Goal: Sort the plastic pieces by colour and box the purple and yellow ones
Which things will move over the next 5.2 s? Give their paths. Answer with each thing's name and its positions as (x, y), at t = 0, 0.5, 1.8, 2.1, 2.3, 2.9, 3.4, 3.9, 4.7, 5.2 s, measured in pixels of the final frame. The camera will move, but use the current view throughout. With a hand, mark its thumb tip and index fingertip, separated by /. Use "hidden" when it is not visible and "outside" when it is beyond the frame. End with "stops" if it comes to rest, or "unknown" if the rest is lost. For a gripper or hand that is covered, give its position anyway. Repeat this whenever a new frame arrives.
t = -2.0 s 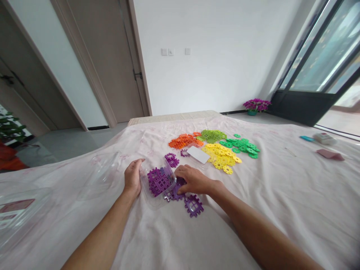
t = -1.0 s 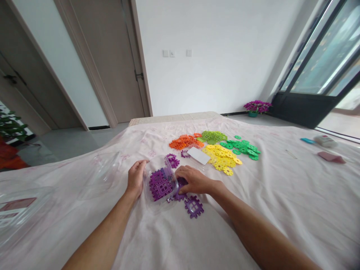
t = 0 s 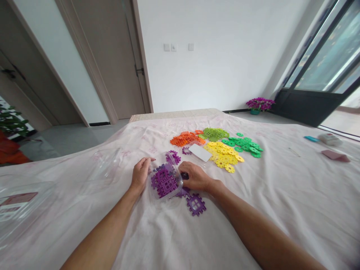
right hand: (179, 182)/(179, 179) (181, 182)/(181, 178) (184, 170)/(183, 171) (183, 170)/(183, 172) (183, 171)/(183, 172) (183, 170)/(183, 172) (184, 170)/(182, 172) (183, 170)/(182, 172) (182, 170)/(181, 171) (185, 165)/(184, 167)

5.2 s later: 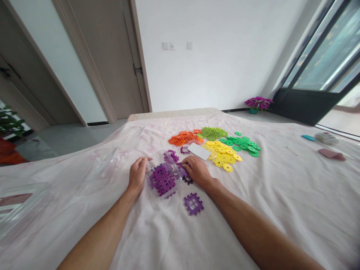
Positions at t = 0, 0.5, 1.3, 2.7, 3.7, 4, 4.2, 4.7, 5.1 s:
clear plastic box: (163, 180) (162, 180) (167, 189) hidden (165, 183) (166, 185) (167, 186) (171, 187) (165, 181)
solid purple square piece: (182, 171) (185, 164) (178, 169) hidden (158, 174) (160, 175) (160, 176) (164, 177) (157, 173)
dark purple frame piece: (187, 178) (187, 178) (187, 178) (192, 171) (158, 174) (159, 174) (160, 175) (164, 176) (157, 172)
bright purple frame piece: hidden hidden hidden (183, 168) (183, 168) (184, 167) (186, 165) (176, 171) (187, 165)
right hand: (183, 165)/(182, 166) (190, 157)/(188, 154) (181, 162)/(176, 159) (195, 169)/(188, 167) (186, 168)/(184, 161) (183, 169)/(183, 167) (186, 160)/(185, 159) (178, 164)/(176, 162) (186, 165)/(182, 162)

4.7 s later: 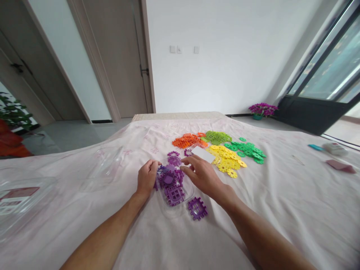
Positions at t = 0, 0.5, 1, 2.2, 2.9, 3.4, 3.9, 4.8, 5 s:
clear plastic box: (174, 190) (169, 183) (168, 184) (179, 196) stops
solid purple square piece: (168, 179) (161, 174) (161, 174) (173, 184) hidden hidden hidden hidden hidden
dark purple frame piece: (168, 178) (161, 174) (161, 173) (173, 184) hidden hidden hidden hidden hidden
bright purple frame piece: (181, 173) (191, 168) hidden (190, 159) (183, 159) (182, 163) (183, 175) hidden hidden
left hand: (157, 163)/(161, 166) (148, 160)/(153, 160) (148, 160)/(153, 160) (168, 172)/(175, 171) (182, 184)/(185, 176) (181, 181)/(183, 179) (181, 180)/(181, 182) stops
right hand: (183, 166)/(182, 164) (191, 168)/(187, 165) (185, 177)/(183, 176) (191, 164)/(187, 154) (189, 165)/(185, 150) (189, 163)/(182, 160) (186, 173)/(186, 176) (185, 175)/(182, 177) (184, 175)/(181, 178)

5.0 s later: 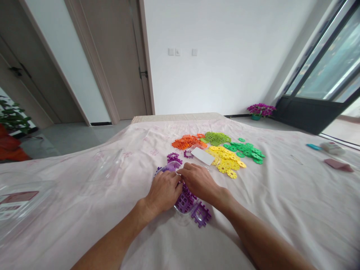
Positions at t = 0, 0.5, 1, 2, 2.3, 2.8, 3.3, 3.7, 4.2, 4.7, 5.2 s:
clear plastic box: (182, 197) (183, 197) (183, 196) (183, 197) (183, 197) (183, 196) (183, 195) (185, 191) (188, 177) (181, 191) (169, 184)
solid purple square piece: hidden hidden hidden hidden hidden hidden hidden hidden (186, 171) (176, 180) (163, 173)
dark purple frame piece: hidden hidden hidden hidden hidden hidden hidden hidden (186, 171) (176, 180) (163, 173)
left hand: (181, 182)/(181, 185) (178, 179)/(182, 180) (175, 175)/(181, 174) (175, 177)/(183, 178) (175, 176)/(182, 178) (175, 177)/(183, 177) (174, 176)/(183, 176) (176, 176)/(183, 175) (170, 173)/(172, 165) (162, 167)/(164, 160) (150, 162)/(148, 156)
right hand: (184, 177)/(181, 179) (184, 174)/(180, 176) (186, 174)/(181, 174) (186, 175)/(181, 177) (186, 175)/(179, 175) (185, 174)/(179, 176) (188, 173)/(180, 166) (190, 171)/(181, 164) (198, 165)/(191, 159) (188, 163)/(184, 157) (192, 175)/(184, 171)

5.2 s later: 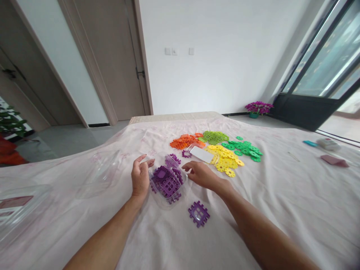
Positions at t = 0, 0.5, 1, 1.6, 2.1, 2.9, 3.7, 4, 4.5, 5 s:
clear plastic box: (167, 184) (166, 185) (167, 189) (172, 194) stops
solid purple square piece: (161, 174) (159, 177) (161, 180) (166, 183) stops
dark purple frame piece: (161, 173) (159, 177) (161, 179) (166, 183) stops
bright purple frame piece: hidden (201, 170) (197, 170) (196, 168) (194, 168) (188, 165) (188, 168) (187, 171) hidden hidden
left hand: (147, 162)/(146, 156) (152, 165)/(149, 157) (154, 164)/(152, 157) (158, 165)/(160, 161) (160, 167)/(164, 165) (161, 167)/(165, 165) unknown
right hand: (190, 175)/(182, 170) (182, 182)/(177, 182) (199, 173)/(194, 165) (199, 170)/(197, 170) (196, 171)/(192, 170) (188, 170)/(183, 161) (187, 170)/(181, 163) (185, 173)/(180, 168) (182, 176)/(183, 177) (182, 177)/(180, 176)

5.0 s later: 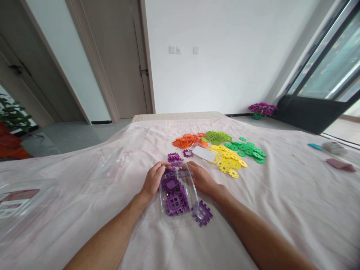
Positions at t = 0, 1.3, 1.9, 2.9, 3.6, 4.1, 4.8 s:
clear plastic box: (177, 192) (167, 184) (168, 186) (170, 190) stops
solid purple square piece: (171, 184) (163, 174) (164, 176) (166, 180) stops
dark purple frame piece: (171, 183) (163, 173) (164, 175) (166, 179) stops
left hand: (165, 166)/(170, 165) (153, 158)/(157, 159) (155, 159)/(159, 160) (160, 161)/(163, 164) stops
right hand: (186, 176)/(183, 175) (181, 182)/(174, 169) (185, 176)/(179, 168) (182, 180)/(174, 174) stops

